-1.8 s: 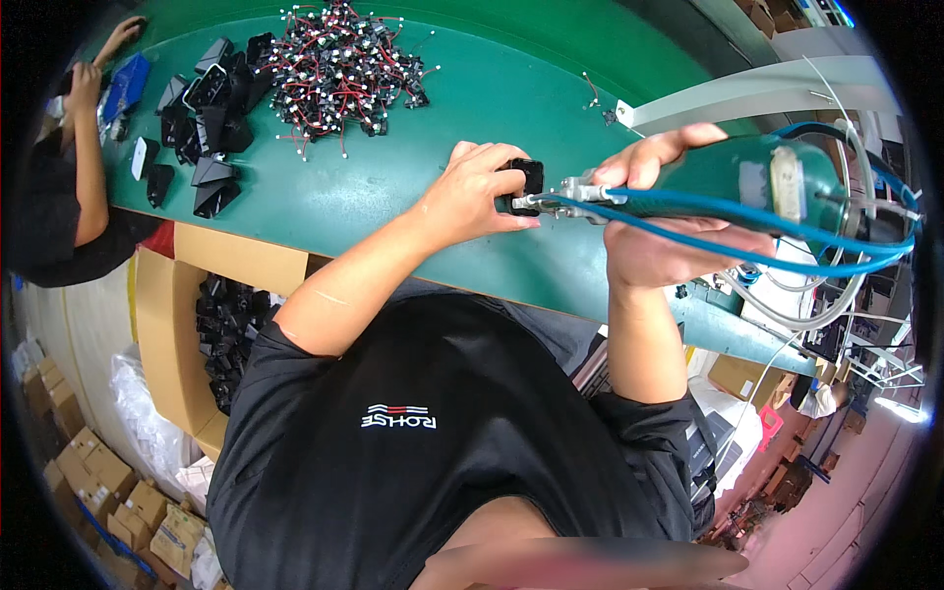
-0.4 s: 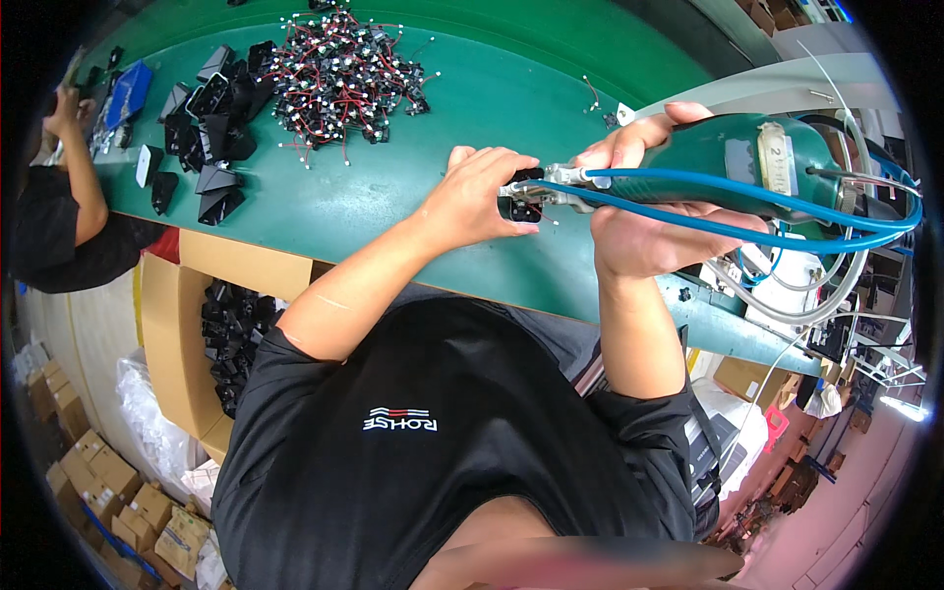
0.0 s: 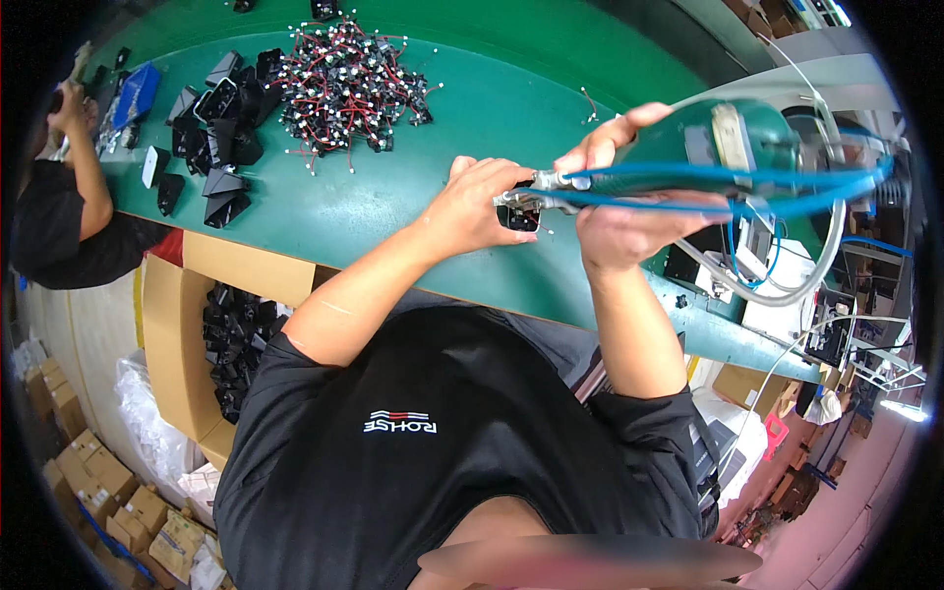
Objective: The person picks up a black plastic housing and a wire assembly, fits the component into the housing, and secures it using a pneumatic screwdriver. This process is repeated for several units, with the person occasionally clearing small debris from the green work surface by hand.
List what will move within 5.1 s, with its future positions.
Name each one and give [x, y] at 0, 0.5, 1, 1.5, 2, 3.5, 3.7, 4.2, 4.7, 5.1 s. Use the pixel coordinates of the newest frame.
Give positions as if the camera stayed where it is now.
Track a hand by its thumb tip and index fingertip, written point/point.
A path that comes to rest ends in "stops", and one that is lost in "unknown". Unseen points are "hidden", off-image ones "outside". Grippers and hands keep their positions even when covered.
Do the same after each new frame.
green pneumatic screwdriver: [681, 159] [774, 192] [779, 197] [779, 197] [779, 197] [779, 197] [779, 197] [794, 196] [729, 201] [690, 185]
black plastic housing: [518, 206] [470, 8] [422, 5] stops
black plastic housing: [224, 206] [224, 206] [224, 206] [233, 207] [271, 221] [485, 213] [495, 210] [492, 201] stops
small component with red wires: hidden hidden [429, 129] [450, 145] [503, 211] [484, 221] [493, 218] [491, 214] [495, 217] hidden
left hand: [523, 239]/[532, 176] [469, 36]/outside [213, 204]/[201, 195] [264, 195]/[209, 208] [311, 228]/[248, 195] [483, 236]/[510, 186] [489, 235]/[513, 191] [502, 236]/[491, 206] stops
right hand: [733, 226]/[638, 94] [836, 279]/[768, 130] [435, 146]/[428, 123] [445, 155]/[447, 143] [501, 220]/[507, 206] [491, 229]/[497, 219] [499, 240]/[502, 222] [855, 231]/[857, 193] [805, 325]/[705, 104] [758, 289]/[651, 106]

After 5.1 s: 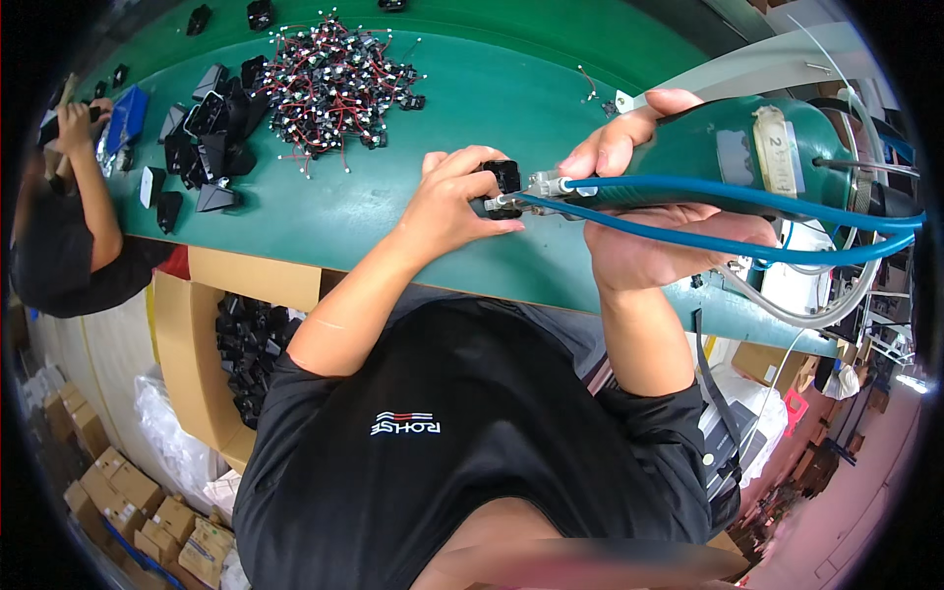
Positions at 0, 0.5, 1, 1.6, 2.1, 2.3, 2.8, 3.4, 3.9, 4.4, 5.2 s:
green pneumatic screwdriver: [701, 162] [701, 164] [763, 182] [675, 135] [680, 135] [681, 138] [673, 136] [668, 131] [681, 139] [675, 141] [660, 109]
left hand: [513, 227]/[494, 201] [512, 226]/[493, 202] [511, 225]/[501, 190] [509, 226]/[511, 158] stops
right hand: [777, 272]/[654, 79] [776, 272]/[658, 87] [839, 310]/[763, 65] [754, 230]/[616, 64] [762, 238]/[625, 65] [764, 242]/[625, 68] [752, 241]/[616, 72] [745, 229]/[600, 65] [756, 233]/[625, 67] [752, 239]/[621, 73] [761, 192]/[616, 41]

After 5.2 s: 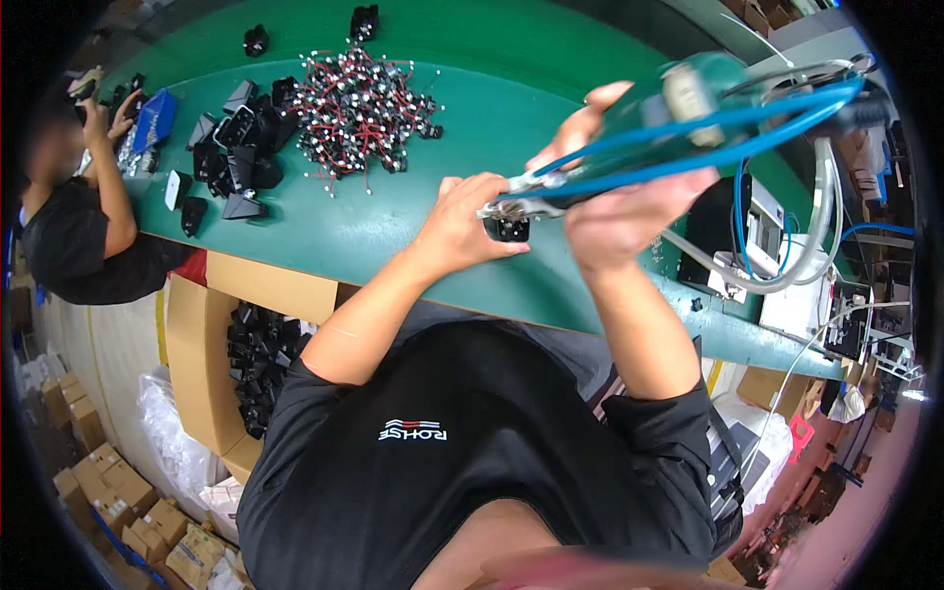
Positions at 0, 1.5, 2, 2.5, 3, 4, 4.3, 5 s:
green pneumatic screwdriver: [649, 140] [779, 183] [779, 183] [779, 183] [779, 183] [779, 183] [779, 183] [714, 172]
black plastic housing: [507, 218] [439, 29] stops
black plastic housing: [242, 206] [249, 224] [389, 240] [490, 250] [506, 244] [504, 246] [504, 223] [500, 214]
small component with red wires: hidden [498, 185] [505, 216] [522, 241] [511, 244] [509, 252] [503, 229] [500, 225]
left hand: [517, 247]/[516, 185] [281, 214]/[225, 215] [402, 264]/[380, 203] [511, 293]/[496, 202] [510, 278]/[514, 203] [503, 260]/[519, 205] [513, 256]/[504, 190] [510, 251]/[488, 223]
right hand: [738, 209]/[612, 79] [503, 191]/[498, 173] [509, 226]/[499, 207] [530, 250]/[528, 242] [511, 266]/[514, 253] [515, 259]/[517, 227] [541, 262]/[543, 225] [837, 247]/[729, 88]

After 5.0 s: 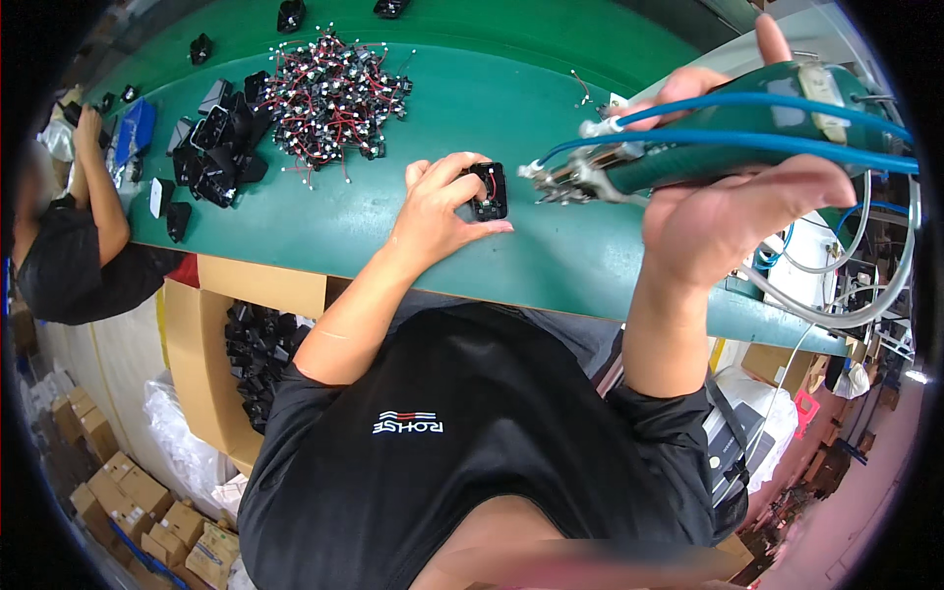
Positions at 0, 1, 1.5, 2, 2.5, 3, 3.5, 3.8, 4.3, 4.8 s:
green pneumatic screwdriver: [715, 140] [669, 156] [669, 155] [651, 154] [680, 130] [644, 136] [865, 220] [778, 189] [792, 137] [792, 137]
black plastic housing: [487, 192] [491, 192] [491, 191] [487, 194] [488, 193] [488, 196] [478, 87] [440, 7] [393, 0] [393, 0]
left hand: [500, 230]/[475, 201] [505, 228]/[489, 195] [505, 227]/[488, 197] [504, 228]/[486, 198] [503, 229]/[486, 174] [501, 229]/[486, 171] [478, 118]/[466, 46] [433, 35]/outside [225, 169]/[197, 165] [275, 173]/[205, 160]
right hand: [853, 230]/[728, 50] [743, 260]/[616, 83] [742, 247]/[607, 84] [732, 235]/[600, 92] [765, 234]/[609, 51] [704, 215]/[567, 81] [907, 329]/[861, 103] [817, 251]/[756, 121] [400, 176]/[403, 148] [464, 181]/[464, 153]

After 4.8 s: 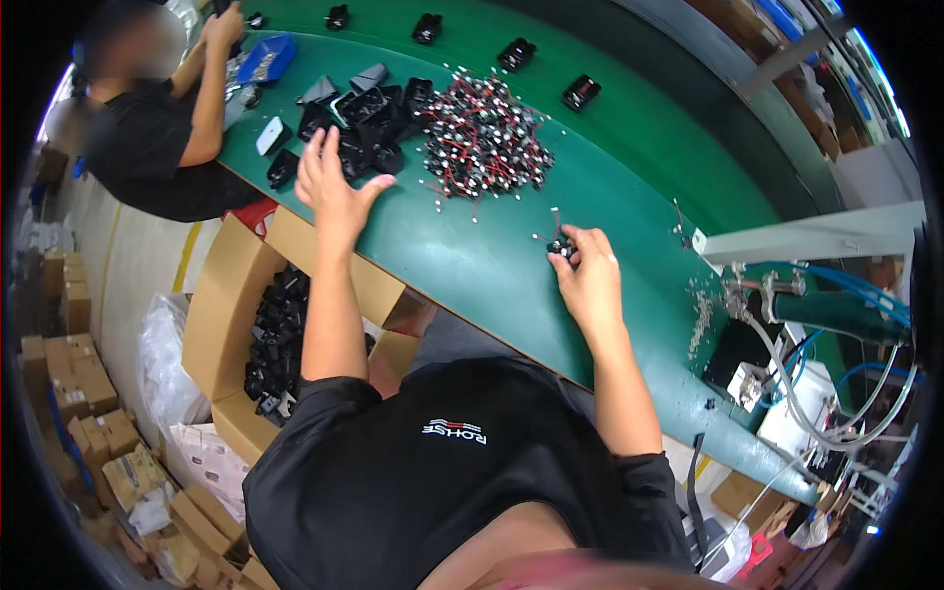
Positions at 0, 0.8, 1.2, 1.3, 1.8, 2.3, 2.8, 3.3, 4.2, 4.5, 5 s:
green pneumatic screwdriver: [823, 313] [823, 313] [823, 313] [823, 313] [823, 313] [823, 313] [823, 313] [823, 313] [750, 312] [736, 312] [720, 312]
black plastic housing: [342, 159] [531, 320] [532, 306] [531, 295] [544, 282] [560, 288] [589, 289] stops
small component with red wires: [565, 249] [572, 259] [602, 274] [602, 277] [592, 292] [562, 297] [571, 296] [579, 294] hidden hidden hidden
small component with red wires: [555, 245] [588, 266] [588, 249] stops
left hand: [387, 175]/[330, 129] [537, 351]/[550, 303] [535, 327]/[554, 288] [533, 325]/[554, 273] [547, 321]/[556, 251] [560, 311]/[581, 259] [579, 308]/[608, 269] [573, 306]/[604, 260] [579, 322]/[578, 296] stops
right hand: [553, 257]/[563, 234] [579, 266]/[571, 243] [597, 285]/[609, 254] [596, 285]/[608, 261] [595, 294]/[601, 289] [567, 310]/[572, 303] [584, 301]/[589, 293] [585, 309]/[588, 289] [799, 407]/[745, 245] [770, 391]/[707, 246] [755, 387]/[697, 249]

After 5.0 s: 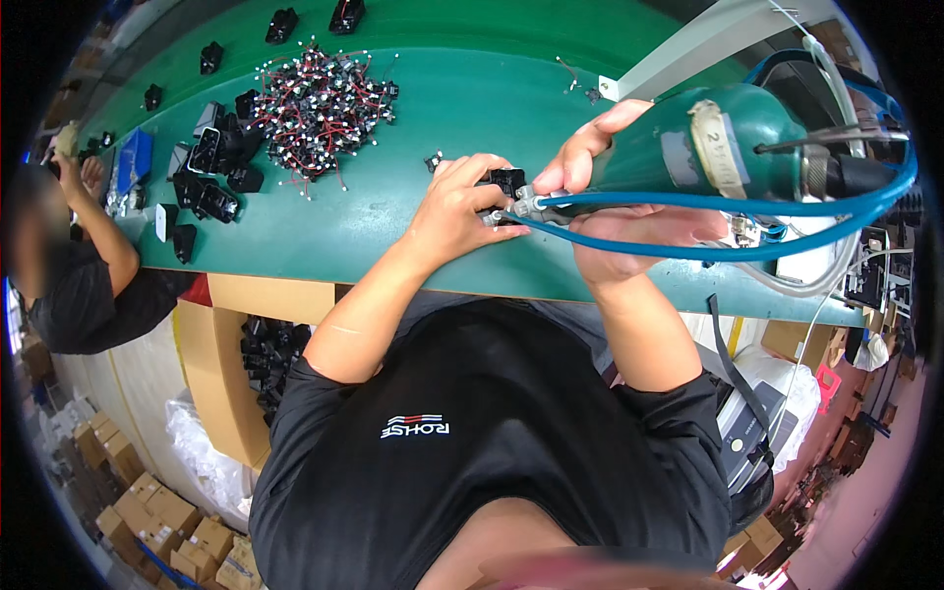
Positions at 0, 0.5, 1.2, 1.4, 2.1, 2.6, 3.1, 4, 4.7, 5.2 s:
green pneumatic screwdriver: [664, 156] [696, 128] [668, 133] [653, 131] [777, 143] [821, 138] stops
black plastic housing: [504, 196] [506, 199] [506, 201] [505, 200] [420, 11] [373, 15] stops
black plastic housing: [220, 205] [220, 205] [220, 205] [220, 205] [220, 205] [221, 203] [221, 202] [365, 232] [478, 214] [492, 217]
small component with red wires: [435, 162] [435, 162] [435, 162] [435, 162] [435, 162] [435, 162] [454, 146] [444, 242] [483, 234] [499, 224]
left hand: [519, 230]/[504, 207] [518, 232]/[517, 160] [519, 231]/[517, 163] [519, 230]/[515, 163] [420, 40]/outside [218, 151]/[207, 135] [260, 205]/[205, 188] [393, 245]/[352, 187] [484, 239]/[493, 169] [493, 230]/[506, 175]
right hand: [728, 243]/[579, 94] [798, 237]/[611, 46] [748, 230]/[585, 63] [727, 222]/[580, 74] [880, 220]/[787, 70] [458, 122]/[466, 100] [477, 139]/[479, 130] [474, 233]/[475, 226] [494, 242]/[492, 231] [499, 228]/[499, 220]

